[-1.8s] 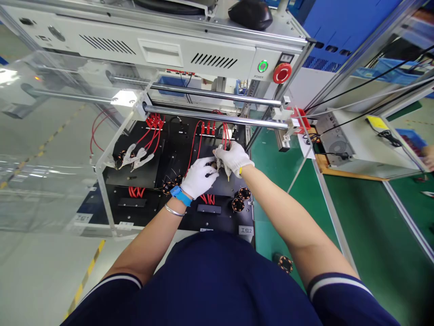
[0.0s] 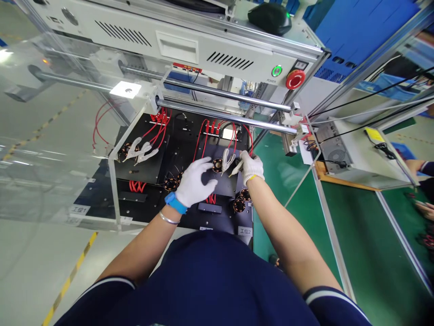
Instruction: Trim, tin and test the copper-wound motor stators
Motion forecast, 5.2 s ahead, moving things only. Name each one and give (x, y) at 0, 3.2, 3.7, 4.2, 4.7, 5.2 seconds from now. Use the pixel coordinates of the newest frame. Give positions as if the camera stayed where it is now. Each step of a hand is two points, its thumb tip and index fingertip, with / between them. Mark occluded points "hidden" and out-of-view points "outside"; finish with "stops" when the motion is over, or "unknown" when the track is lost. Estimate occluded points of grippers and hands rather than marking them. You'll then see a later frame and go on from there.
clear acrylic sliding cover: (61, 136) hidden (198, 162) stops
white test clip on red leads: (112, 154) (112, 154) (111, 149) (85, 154) stops
white test clip on red leads: (133, 150) (133, 150) (133, 150) (139, 151) (133, 141) (126, 144)
left hand: (214, 179)/(212, 165) (97, 165)/(103, 167) (97, 131)/(107, 133) (97, 146)/(87, 132) (137, 143)/(135, 138) (121, 130)/(124, 130)

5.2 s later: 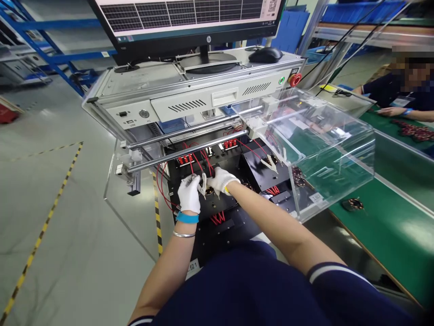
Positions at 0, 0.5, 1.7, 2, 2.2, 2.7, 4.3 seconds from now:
copper-wound stator: hidden hidden hidden hidden (241, 201) (208, 188) (207, 190)
white test clip on red leads: (203, 185) (196, 182) (211, 165) (214, 163) (214, 160) (211, 163) (213, 180)
white test clip on red leads: (216, 187) (208, 189) (216, 173) (219, 172) (219, 169) (217, 173) (227, 181)
left hand: (197, 175)/(196, 175) (184, 167)/(194, 167) (227, 220)/(227, 211) (253, 204)/(252, 194) (242, 209)/(240, 203) (219, 201)/(209, 187) (212, 194)/(214, 196)
right hand: (207, 180)/(214, 176) (198, 184)/(205, 171) (208, 165)/(213, 166) (211, 164)/(217, 165) (211, 159)/(218, 162) (209, 163)/(214, 165) (219, 164)/(223, 168)

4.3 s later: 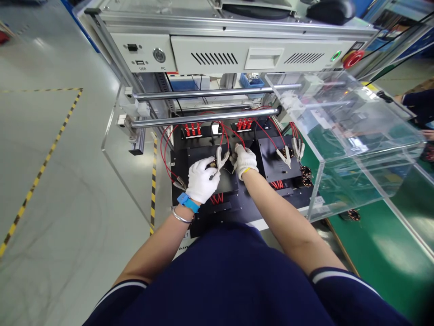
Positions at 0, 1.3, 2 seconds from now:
white test clip on red leads: (180, 184) (187, 185) (191, 176)
left hand: (217, 173)/(218, 174) (190, 176)/(186, 176) (188, 166)/(184, 168)
right hand: (231, 143)/(234, 148) (208, 178)/(205, 180) (212, 179)/(207, 178)

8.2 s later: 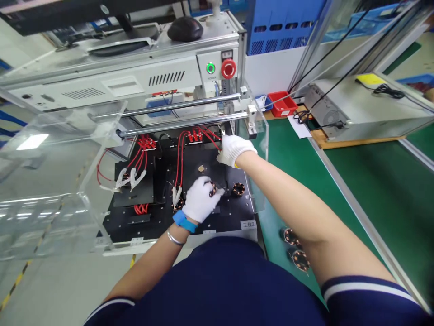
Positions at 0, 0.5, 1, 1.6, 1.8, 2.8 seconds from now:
copper-wound stator: (212, 189) (202, 169) stops
white test clip on red leads: (222, 154) (219, 155) (211, 158) (208, 159) stops
left hand: (222, 190)/(215, 189) (207, 175)/(206, 173) stops
right hand: (219, 159)/(225, 147) (214, 156)/(221, 154) (204, 149)/(210, 153) (203, 151)/(207, 154) (202, 153)/(206, 156) (217, 144)/(220, 150)

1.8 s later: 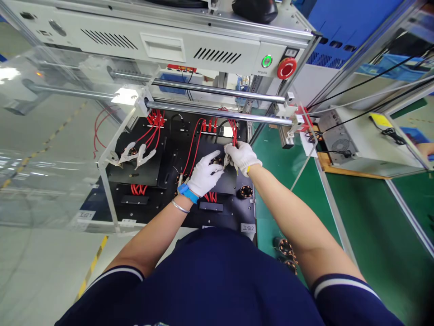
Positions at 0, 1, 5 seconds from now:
left hand: (221, 171)/(223, 170) (221, 170)/(224, 170) (101, 152)/(103, 155)
right hand: (225, 147)/(227, 151) (240, 141)/(240, 149) unknown

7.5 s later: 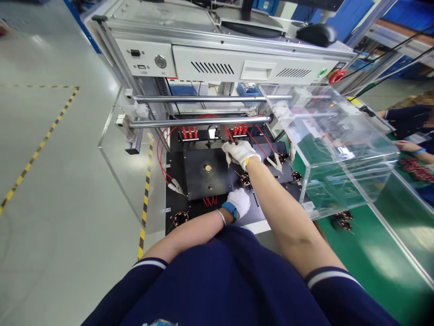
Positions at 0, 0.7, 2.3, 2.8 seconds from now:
white test clip on red leads: (226, 148) (224, 147) (219, 162) (219, 162)
white test clip on red leads: (229, 158) (226, 158) (228, 167) (226, 168)
left hand: (252, 204)/(246, 199) (210, 177)/(209, 173) (216, 176)/(216, 175) (215, 176)/(216, 175)
right hand: (222, 147)/(228, 149) (220, 146)/(226, 149) (229, 147)/(228, 154) (232, 152)/(231, 154)

